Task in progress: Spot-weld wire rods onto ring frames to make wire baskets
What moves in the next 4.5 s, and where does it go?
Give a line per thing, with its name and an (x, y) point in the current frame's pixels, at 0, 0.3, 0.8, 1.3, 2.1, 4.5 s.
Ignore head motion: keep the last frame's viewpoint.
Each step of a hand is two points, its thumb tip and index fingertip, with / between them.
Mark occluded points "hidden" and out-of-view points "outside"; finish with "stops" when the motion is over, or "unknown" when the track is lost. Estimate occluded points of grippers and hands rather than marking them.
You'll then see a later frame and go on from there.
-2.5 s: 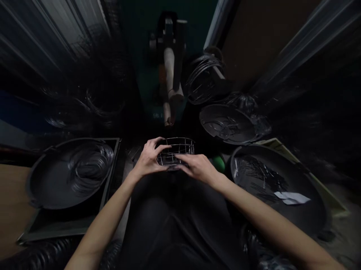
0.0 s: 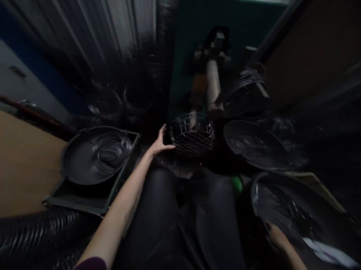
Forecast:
round wire basket: (191, 136) (190, 132) (196, 152) (198, 153) (200, 145) (185, 153)
short wire rod: hidden hidden (198, 164) (196, 153) (197, 143) hidden
left hand: (173, 148)/(163, 126) (177, 138)/(166, 117) (188, 161)/(192, 139) (190, 160)/(193, 142) (192, 150)/(194, 133) (175, 163)/(175, 138)
right hand: (255, 214)/(258, 221) (270, 228)/(268, 226) (203, 165)/(200, 166) (205, 165)/(195, 153) (203, 151)/(196, 145) unknown

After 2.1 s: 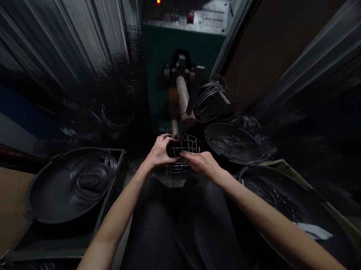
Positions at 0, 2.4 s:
round wire basket: (183, 153) (169, 164)
left hand: (177, 159)/(175, 142) (161, 176)/(157, 150)

